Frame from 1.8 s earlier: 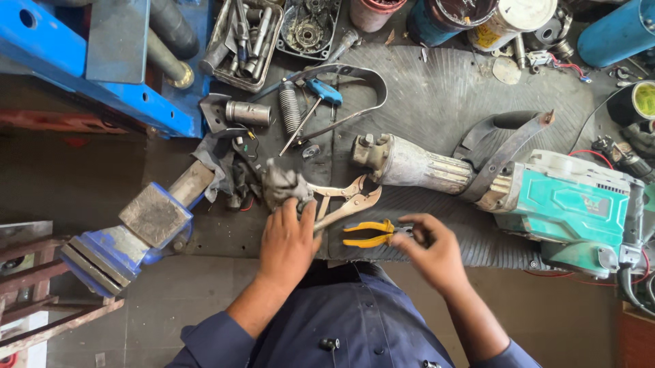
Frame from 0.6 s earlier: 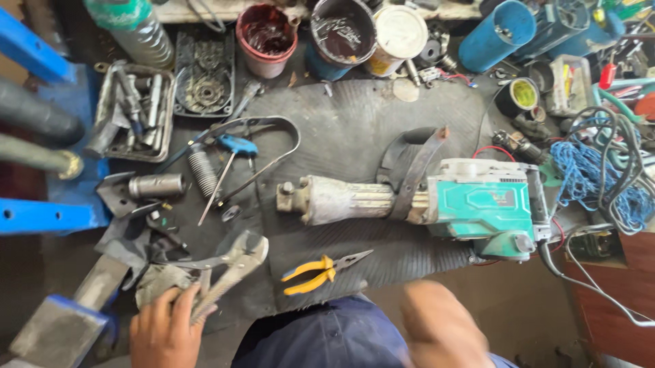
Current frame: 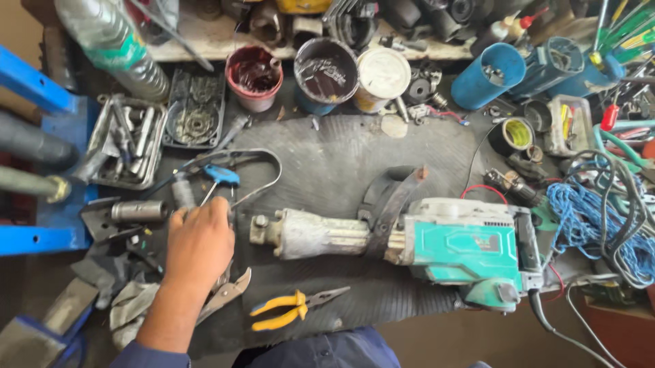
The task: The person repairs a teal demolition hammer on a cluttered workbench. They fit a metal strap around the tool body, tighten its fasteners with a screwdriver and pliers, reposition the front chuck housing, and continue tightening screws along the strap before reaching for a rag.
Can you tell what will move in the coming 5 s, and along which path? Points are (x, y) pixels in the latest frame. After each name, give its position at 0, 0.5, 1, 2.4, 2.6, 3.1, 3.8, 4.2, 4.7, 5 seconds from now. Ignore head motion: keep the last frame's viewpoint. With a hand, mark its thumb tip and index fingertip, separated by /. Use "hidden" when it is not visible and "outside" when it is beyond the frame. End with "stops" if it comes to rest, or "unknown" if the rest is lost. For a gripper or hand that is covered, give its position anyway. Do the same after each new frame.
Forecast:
curved metal strap: (246, 176) (230, 184) (136, 194) (192, 237) (197, 226) stops
blue T-handle hex key: (218, 181) (218, 181) (160, 193) (183, 225) stops
ribbed spring-like grip: (184, 192) (184, 192) hidden (152, 258) (159, 266) stops
black D-shaped side handle: (394, 204) (394, 204) (398, 212) (411, 210) (417, 253) (412, 279) (408, 205) (414, 255) (412, 278) (413, 280)
left hand: (226, 223)/(223, 212) (205, 220)/(205, 211) (120, 247)/(127, 239) (203, 277)/(186, 255) (247, 278)/(242, 260) (358, 303)/(371, 286) (374, 262)/(372, 251) (366, 270)/(362, 272) (364, 275)/(365, 273) (201, 299)/(174, 284)
right hand: (461, 358)/(472, 319) (466, 299)/(466, 274) (433, 202)/(443, 208) (415, 233)/(432, 242) (407, 298)/(430, 287) (392, 344)/(406, 331) (418, 238)/(429, 241) (409, 291)/(418, 285) (405, 306)/(415, 296) (405, 306)/(415, 300)

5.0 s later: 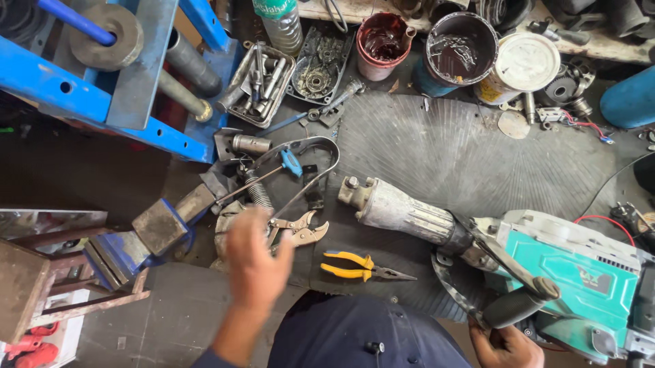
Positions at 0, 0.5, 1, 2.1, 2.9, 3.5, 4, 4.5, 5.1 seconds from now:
grey cloth rag: (227, 227) (70, 255) (228, 232) stops
teal demolition hammer: (491, 245) (491, 245) (491, 245) (491, 245) (487, 250) (483, 256) (548, 255) outside outside
black D-shaped side handle: (496, 291) (477, 287) (477, 287) (477, 287) (477, 287) (477, 287) (512, 308) hidden hidden
left hand: (288, 236)/(272, 216) (60, 271)/(27, 260) (296, 277)/(296, 266) (321, 241)/(318, 242) (320, 203)/(314, 207) (339, 215)/(333, 202) (406, 225)/(392, 175) outside outside
right hand: (469, 317)/(482, 316) (459, 326)/(470, 319) (434, 337)/(441, 320) (543, 332)/(566, 321) (646, 294)/outside (631, 291)/outside (626, 276)/outside outside (463, 322)/(468, 285)

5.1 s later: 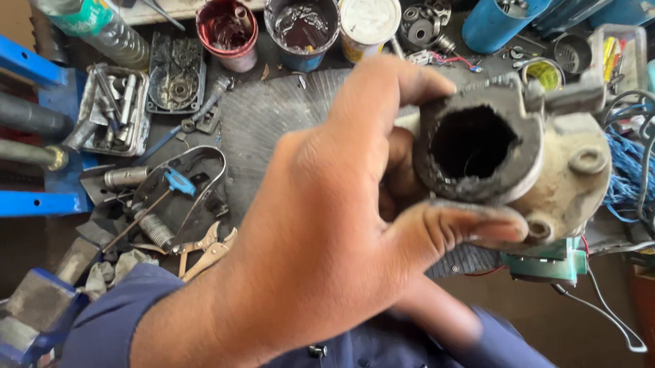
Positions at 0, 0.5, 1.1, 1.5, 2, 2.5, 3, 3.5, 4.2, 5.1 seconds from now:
teal demolition hammer: (542, 184) (517, 186) (486, 188) (475, 192) (484, 190) (437, 201) (410, 212) stops
black D-shaped side handle: hidden hidden (425, 208) (448, 227) (438, 222) (424, 267) (425, 234) (408, 176) (407, 188) (398, 168)
left hand: (512, 227)/(438, 95) (443, 198)/(393, 108) (353, 176)/(327, 111) (330, 191)/(312, 128) (328, 168)/(303, 105) (276, 206)/(263, 159) (248, 243)/(220, 192) (376, 245)/(369, 202) (373, 215)/(362, 193) (384, 180)/(379, 172)
right hand: (391, 282)/(385, 246) (311, 210)/(295, 184) (394, 208)/(407, 199) (430, 244)/(431, 240) (420, 238)/(418, 233) (471, 273)/(446, 283) (437, 212)/(429, 222) (411, 143)/(400, 158) (414, 167)/(424, 153) (411, 141)/(405, 140)

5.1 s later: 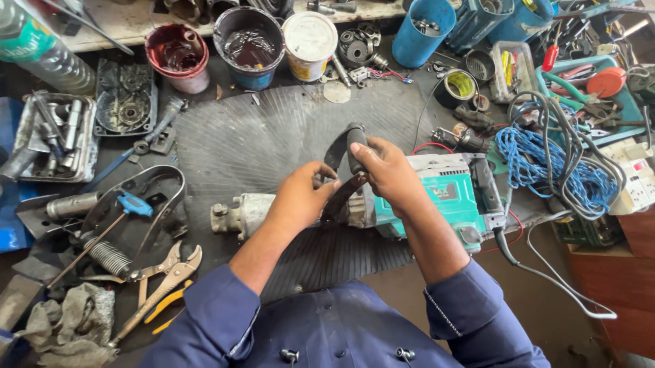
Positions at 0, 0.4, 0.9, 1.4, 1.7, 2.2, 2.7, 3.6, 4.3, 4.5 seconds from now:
black D-shaped side handle: (346, 169) (332, 160) (331, 162) (324, 165) (332, 171) (340, 171) (343, 172) (354, 168) stops
left hand: (338, 185)/(332, 178) (332, 173)/(325, 161) (318, 200)/(312, 183) (308, 199)/(310, 189) (315, 208)/(328, 198) (312, 224)/(330, 215) (333, 226)/(326, 212) (335, 213)/(327, 201) (339, 209)/(336, 198) (339, 207)/(334, 200)
right hand: (356, 146)/(352, 147) (337, 130)/(332, 135) (336, 139)/(339, 131) (330, 137)/(339, 131) (338, 155)/(342, 138) (349, 160)/(355, 142) (358, 142)/(360, 138) (353, 233)/(353, 220) (362, 209)/(366, 196) (383, 174)/(376, 168)

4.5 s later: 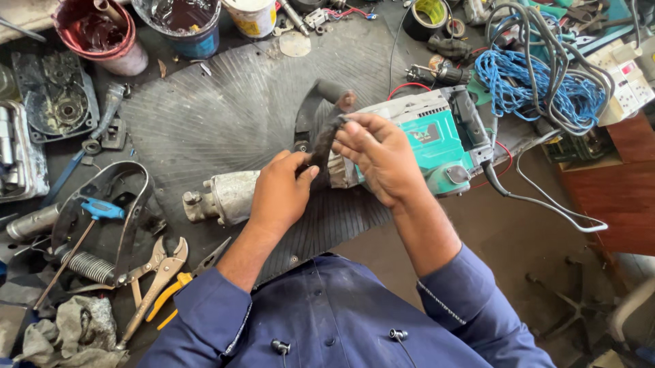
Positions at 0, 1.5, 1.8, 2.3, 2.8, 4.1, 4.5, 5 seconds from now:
left hand: (317, 170)/(311, 163) (310, 169)/(307, 171) (306, 166)/(308, 162) (311, 163)/(313, 161) (312, 169)/(311, 166) (300, 182)/(303, 171) (301, 179)/(305, 170) (304, 177)/(304, 171)
right hand: (355, 126)/(348, 120) (319, 181)/(325, 174) (320, 179)/(328, 173) (321, 176)/(328, 174) (322, 184)/(326, 181) (320, 189)/(325, 169) (319, 191)/(323, 167) (318, 188)/(328, 162)

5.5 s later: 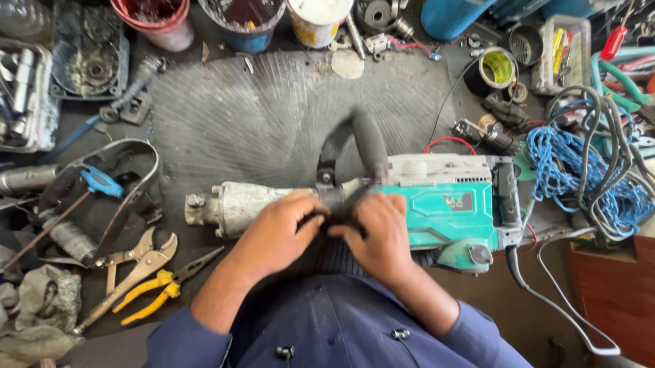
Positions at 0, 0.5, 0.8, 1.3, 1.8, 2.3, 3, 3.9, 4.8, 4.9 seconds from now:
black D-shaped side handle: (356, 158) (367, 251) (367, 222) stops
left hand: (318, 220)/(321, 212) (308, 240)/(310, 230) (318, 236)/(330, 219) (313, 239)/(318, 233) (320, 237)/(316, 235) (323, 235)/(319, 228) (313, 233)/(314, 231) (319, 239)/(315, 238) stops
right hand: (334, 231)/(348, 218) (340, 263)/(331, 250) (347, 255)/(343, 245) (347, 254)/(346, 247) stops

